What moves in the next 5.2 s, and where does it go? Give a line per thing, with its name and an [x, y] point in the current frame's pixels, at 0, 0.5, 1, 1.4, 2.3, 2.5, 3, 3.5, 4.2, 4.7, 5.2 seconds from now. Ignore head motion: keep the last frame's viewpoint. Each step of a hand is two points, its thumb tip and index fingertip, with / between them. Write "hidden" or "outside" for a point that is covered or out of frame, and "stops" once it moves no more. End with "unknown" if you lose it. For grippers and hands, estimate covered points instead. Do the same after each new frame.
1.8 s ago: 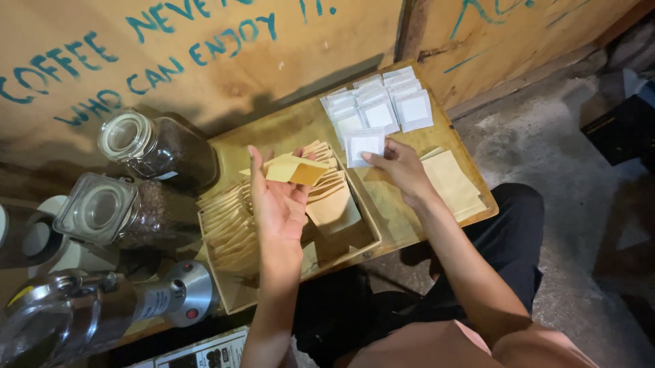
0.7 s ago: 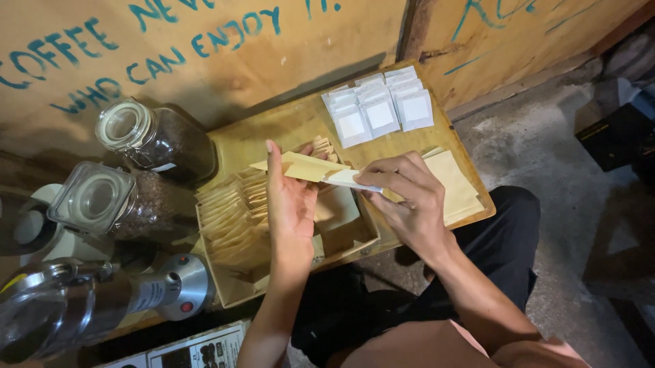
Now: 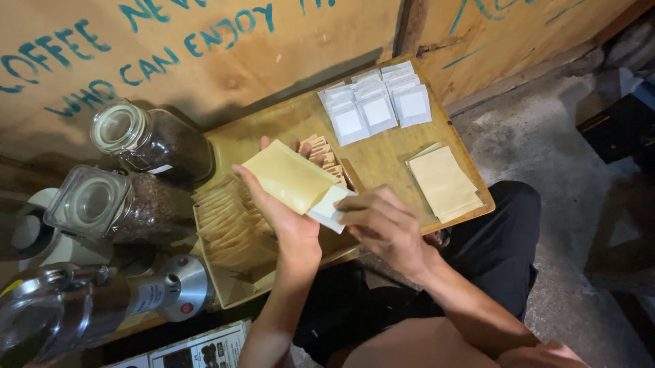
kraft paper pouch: [289, 177] [294, 180] [282, 178] [279, 173] [301, 173] [317, 165] [307, 154] [308, 158] [307, 174] [314, 177] [311, 181]
white drip coffee sachet: [332, 209] [324, 216] [317, 218] [313, 220] hidden hidden hidden hidden hidden hidden hidden
left hand: [232, 170]/[266, 140] [244, 165]/[276, 137] [225, 166]/[260, 131] [222, 167]/[266, 118] [246, 160]/[299, 115] [258, 152]/[292, 119] [303, 150]/[295, 125] [309, 147]/[296, 134] [251, 155]/[286, 120] [265, 154]/[304, 124] [264, 147]/[304, 130]
right hand: [343, 221]/[339, 220] [330, 224]/[325, 224] [325, 227]/[319, 213] [317, 247]/[315, 217] [318, 253]/[318, 204] [329, 224]/[336, 181] [338, 229]/[340, 185] [326, 225]/[333, 186] [321, 251]/[323, 197] [321, 247]/[324, 188] [344, 201]/[354, 170]

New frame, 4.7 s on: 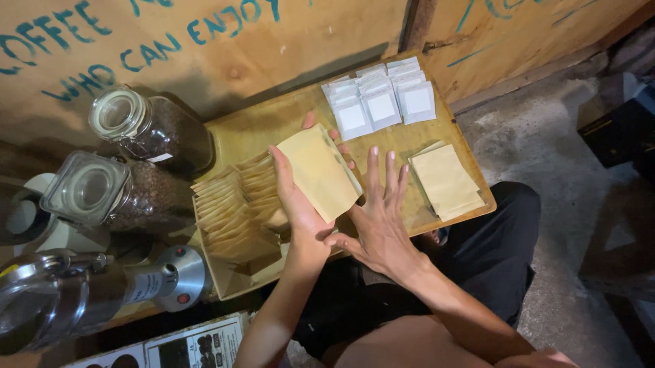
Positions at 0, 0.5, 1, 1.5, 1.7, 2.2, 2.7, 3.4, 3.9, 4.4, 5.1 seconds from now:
kraft paper pouch: [318, 172] [315, 175] [339, 153] [352, 170] [352, 172] [361, 171] [354, 175] [343, 189] [366, 167] [365, 169] [364, 174]
left hand: [269, 147]/[310, 118] [268, 140]/[309, 123] [287, 142]/[303, 129] [351, 168]/[345, 160] [339, 162]/[341, 183] [347, 157]/[350, 172] [333, 155]/[343, 162] [326, 155]/[349, 152] [366, 168]/[358, 192] [341, 165]/[349, 187] [339, 162]/[347, 179]
right hand: [324, 243]/[328, 183] [349, 197]/[360, 166] [354, 161]/[362, 159] [352, 164]/[364, 166] [366, 158]/[370, 158] [352, 171]/[361, 165] [372, 152]/[357, 146] [360, 187]/[348, 175] [358, 172]/[368, 165] [385, 158]/[385, 163] [384, 153]/[371, 157]

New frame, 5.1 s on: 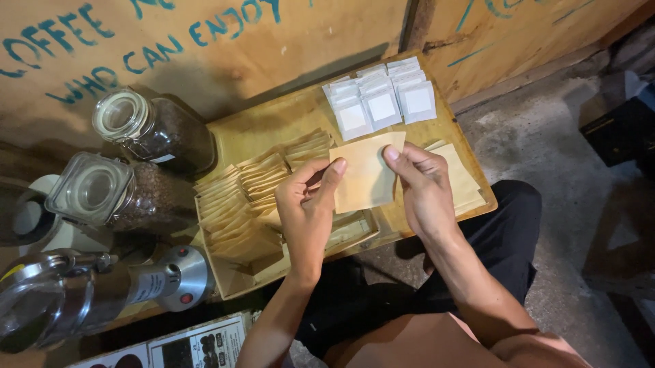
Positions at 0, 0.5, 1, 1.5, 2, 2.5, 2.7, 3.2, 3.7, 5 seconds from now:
kraft paper pouch: [365, 172] [350, 176] [332, 169] [311, 173] [279, 214] [279, 222] [282, 221] hidden hidden hidden
left hand: [341, 160]/[349, 176] [328, 157]/[335, 162] [300, 154]/[309, 154] [264, 149]/[261, 132] [256, 157]/[251, 143] [265, 157]/[259, 144] [261, 157]/[257, 145] [266, 158]/[259, 145] [267, 161]/[263, 145] [349, 178]/[340, 155]
right hand: [386, 151]/[372, 154] [368, 167]/[375, 167] [350, 171]/[361, 163] [320, 165]/[326, 152] [283, 233]/[283, 238] [282, 227]/[290, 228] [282, 237]/[291, 225] [278, 257]/[291, 256] [286, 252]/[300, 247] [451, 181]/[455, 172]

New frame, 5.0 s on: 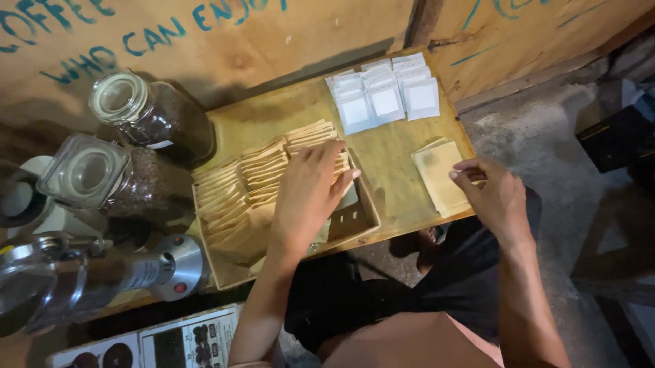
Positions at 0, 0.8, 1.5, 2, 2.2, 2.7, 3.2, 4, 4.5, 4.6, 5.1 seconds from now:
kraft paper pouch: [444, 178] [458, 170] [409, 165] [396, 162] [396, 165] [402, 174] [403, 180] [388, 179] [378, 189] [378, 189] [333, 197]
left hand: [353, 171]/[344, 147] [398, 175]/[388, 148] [359, 176]/[358, 174] [348, 178]/[353, 187] [349, 179]/[348, 185] [351, 182]/[355, 187] [349, 184]/[349, 189] [352, 189]/[344, 184] [336, 183]/[343, 186] [335, 183]/[341, 188] [284, 197]/[276, 164]
right hand: [455, 178]/[458, 169] [466, 185]/[475, 172] [427, 189]/[429, 185] [419, 178]/[433, 162] [415, 181]/[430, 173] [413, 188]/[423, 169] [419, 188]/[419, 180] [414, 180]/[411, 194] [416, 190]/[396, 188] [415, 191]/[395, 185] [351, 254]/[337, 213]

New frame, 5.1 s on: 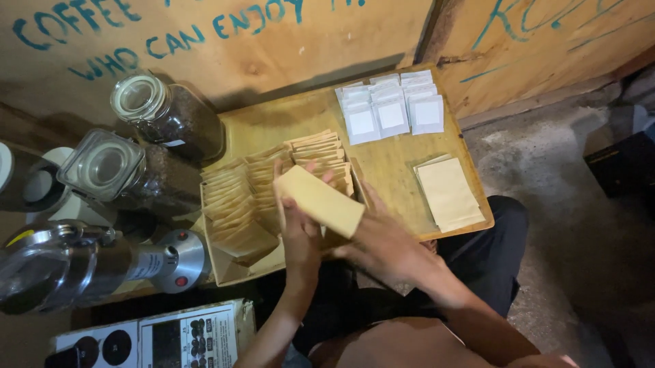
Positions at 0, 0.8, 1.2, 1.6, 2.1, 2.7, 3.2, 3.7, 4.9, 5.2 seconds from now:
kraft paper pouch: [319, 200] [298, 208] [297, 206] [255, 174] [269, 172] [302, 176] [296, 175] [299, 175] [303, 179] [304, 180]
white drip coffee sachet: [427, 114] [427, 114] [427, 114] [427, 114] [427, 114] [423, 109] [417, 116] [373, 161] [358, 188] [353, 190]
left hand: [277, 197]/[274, 166] [248, 199]/[266, 169] [268, 189]/[271, 166] [305, 164]/[233, 127] [260, 140]/[243, 132] [251, 149]/[283, 149] [249, 147]/[280, 153] [247, 150]/[279, 158] stops
right hand: [339, 256]/[328, 216] [317, 268]/[316, 232] [316, 272]/[311, 229] [349, 227]/[343, 221] [413, 163]/[408, 161] [421, 121]/[450, 96] [407, 127]/[418, 116] [369, 179]/[386, 161] [374, 192]/[385, 186] [376, 196]/[376, 196]

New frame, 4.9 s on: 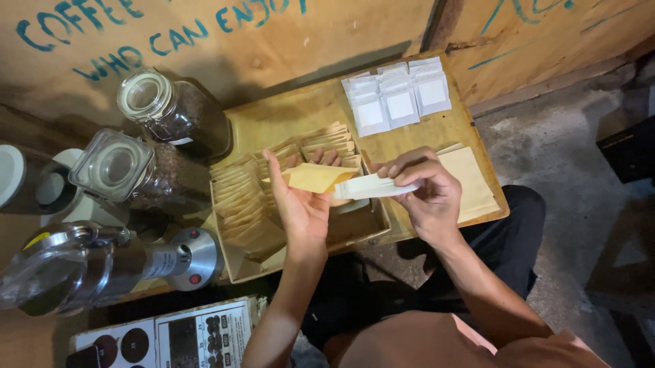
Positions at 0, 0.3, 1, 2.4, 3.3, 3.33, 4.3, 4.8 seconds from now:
kraft paper pouch: [314, 178] [315, 179] [315, 183] [306, 196] [297, 210] [297, 210] [320, 181] [319, 180]
white drip coffee sachet: [372, 186] [369, 188] [372, 194] [360, 222] [356, 226] [356, 226] [386, 192] [371, 214]
left hand: [264, 151]/[294, 160] [260, 151]/[292, 158] [261, 155]/[290, 156] [246, 179]/[274, 164] [247, 213]/[253, 177] [246, 214]/[253, 178] [300, 168]/[289, 168] [282, 172]/[291, 158]
right hand: [387, 189]/[399, 182] [390, 193]/[390, 193] [391, 192]/[383, 196] [365, 229]/[352, 227] [365, 249]/[349, 242] [364, 250]/[349, 242] [377, 197]/[386, 171] [366, 211]/[364, 203]

